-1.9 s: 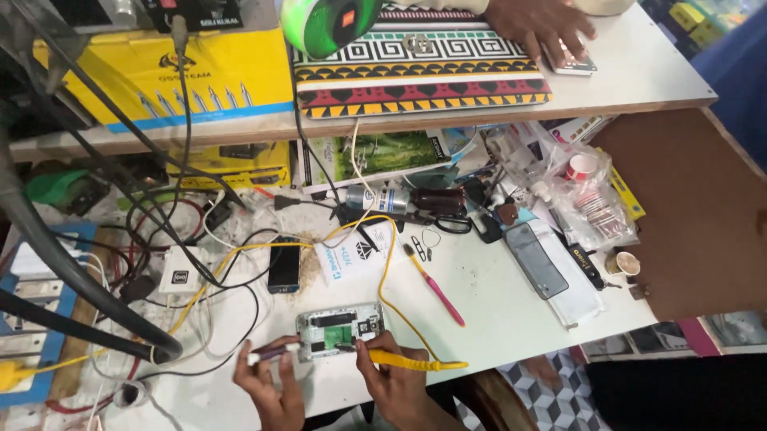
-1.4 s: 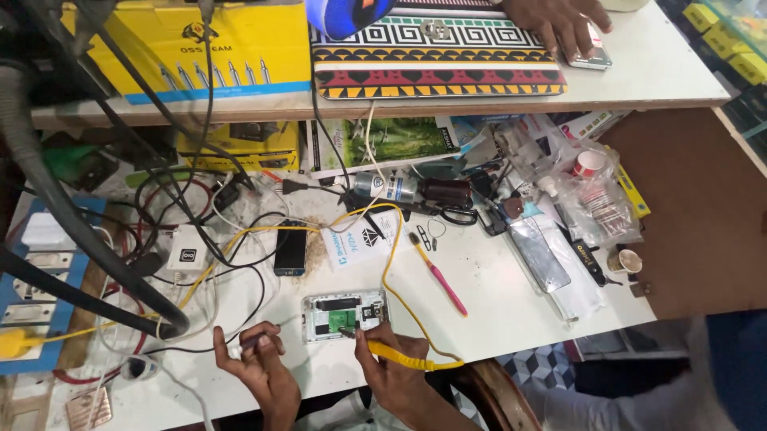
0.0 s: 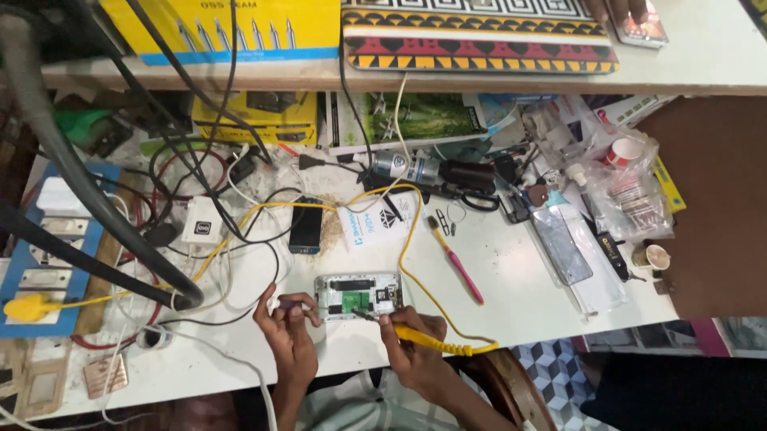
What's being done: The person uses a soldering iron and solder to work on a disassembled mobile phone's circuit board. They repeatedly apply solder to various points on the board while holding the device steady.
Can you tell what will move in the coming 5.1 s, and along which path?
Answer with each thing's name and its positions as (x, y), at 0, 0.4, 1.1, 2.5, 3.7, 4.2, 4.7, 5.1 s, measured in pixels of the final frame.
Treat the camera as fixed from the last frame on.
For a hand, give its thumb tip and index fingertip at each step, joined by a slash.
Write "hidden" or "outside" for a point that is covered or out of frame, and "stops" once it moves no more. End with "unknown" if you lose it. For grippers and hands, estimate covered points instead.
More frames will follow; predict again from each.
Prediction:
yellow soldering iron: (415, 335) (422, 319) (425, 317) (422, 325) (435, 327) (445, 327) (442, 329) (430, 344)
purple screwdriver with white cap: (289, 306) (296, 301) (311, 306) (307, 309) (309, 315) stops
left hand: (296, 310)/(276, 288) (302, 308)/(291, 284) (315, 307)/(310, 284) (312, 309)/(307, 296) (314, 316)/(307, 304) (315, 315)/(308, 308) (313, 314)/(308, 307) (318, 313)/(326, 314)
right hand: (385, 331)/(379, 314) (389, 309)/(397, 321) (394, 303)/(400, 313) (397, 312)/(403, 317) (413, 315)/(417, 317) (427, 315)/(423, 321) (425, 316)/(426, 322) (405, 337)/(402, 336)

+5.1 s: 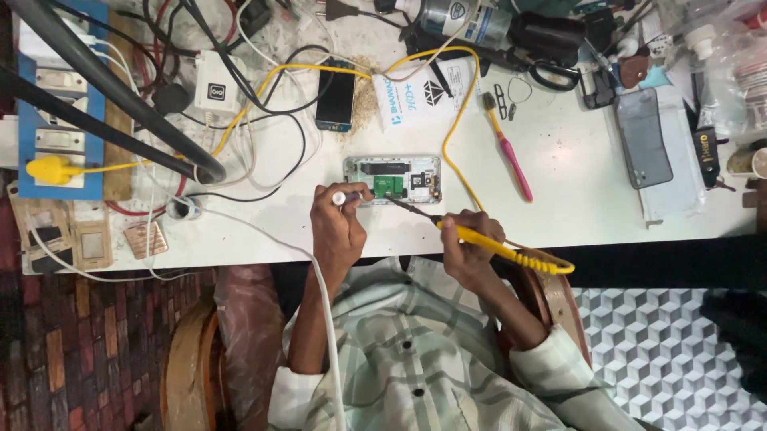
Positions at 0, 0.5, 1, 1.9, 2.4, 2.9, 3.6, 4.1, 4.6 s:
yellow soldering iron: (472, 237) (509, 214) (511, 215) (511, 217) (508, 219) (501, 225) stops
purple screwdriver with white cap: (349, 196) (348, 198) (347, 198) (346, 195) (347, 197) (354, 199) (355, 178) (343, 175) (352, 180)
green circuit board: (388, 186) (388, 186) (388, 186) (388, 186) (388, 186) (385, 184) (391, 170) stops
opened white phone body: (393, 180) (393, 180) (393, 180) (393, 180) (393, 180) (393, 180) (398, 161) stops
left hand: (354, 194)/(362, 195) (351, 196)/(348, 188) (350, 196)/(347, 191) (350, 195)/(348, 188) (352, 196)/(348, 187) (354, 202)/(366, 191) (358, 183)/(360, 173) (348, 175)/(338, 169) (355, 179)/(348, 170)
right hand: (445, 227)/(443, 225) (500, 200)/(497, 204) (505, 202)/(501, 207) (503, 203)/(499, 210) (500, 205)/(497, 210) (490, 207)/(489, 213) (482, 205)/(480, 211) stops

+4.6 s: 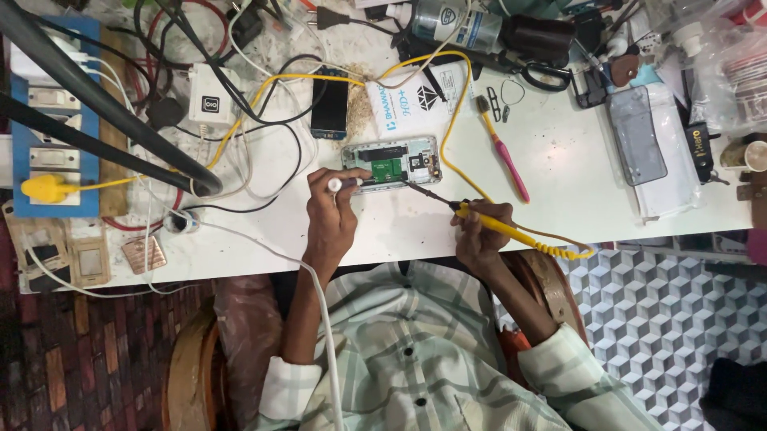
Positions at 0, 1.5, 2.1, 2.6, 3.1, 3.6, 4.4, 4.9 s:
yellow soldering iron: (491, 223) (494, 218) (515, 213) (522, 213) (517, 210) (506, 218) (499, 218) (485, 226)
purple screwdriver with white cap: (345, 183) hidden hidden hidden hidden hidden (312, 194) (338, 201)
left hand: (348, 182)/(340, 173) (339, 210)/(357, 188) (364, 181)/(375, 154) (368, 177)/(381, 160) (387, 194)/(364, 134) (377, 196)/(343, 159) (317, 200)/(305, 188) (337, 201)/(339, 196)
right hand: (473, 210)/(476, 207) (477, 212)/(484, 200) (506, 208)/(510, 197) (511, 204)/(510, 194) (508, 207)/(510, 196) (491, 205)/(496, 197) (479, 209)/(488, 199) (465, 217)/(473, 204)

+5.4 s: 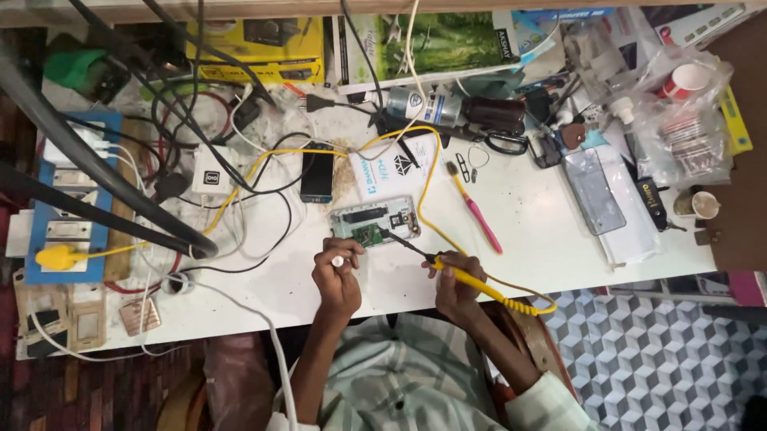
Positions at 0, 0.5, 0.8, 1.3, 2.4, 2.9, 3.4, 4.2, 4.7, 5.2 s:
yellow soldering iron: (463, 277) (453, 275) (452, 274) (456, 281) (459, 279) (459, 284) (451, 281) (459, 262) (476, 248) (470, 249)
purple screwdriver with white cap: (343, 259) (335, 248) (338, 243) (334, 243) (333, 243) (334, 244) (333, 244) (324, 236) stops
left hand: (343, 251)/(346, 248) (332, 245)/(335, 237) (343, 239)/(342, 224) (343, 241)/(320, 214) (342, 240)/(327, 216) (346, 245)/(341, 222) (342, 242)/(330, 220) (333, 236)/(332, 224) (331, 240)/(327, 227) (330, 244)/(324, 225)
right hand: (444, 261)/(444, 254) (435, 261)/(437, 258) (436, 258)/(439, 259) (438, 266)/(440, 267) (443, 270)/(450, 262) (440, 271)/(444, 260) (425, 271)/(439, 259) (444, 255)/(451, 245) (458, 244)/(461, 240) (456, 238)/(452, 243)

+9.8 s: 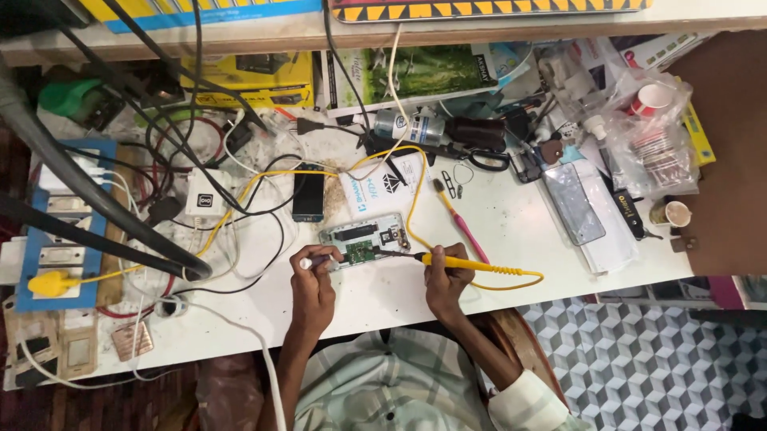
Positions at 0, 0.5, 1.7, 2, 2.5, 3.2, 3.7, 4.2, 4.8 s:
right hand: (438, 247)/(438, 262) (435, 252)/(437, 266) (445, 253)/(442, 256) (442, 256)/(441, 261) (436, 256)/(436, 263) (436, 252)/(435, 260) (436, 255)/(436, 263) (437, 257)/(436, 266) (445, 267)/(444, 267)

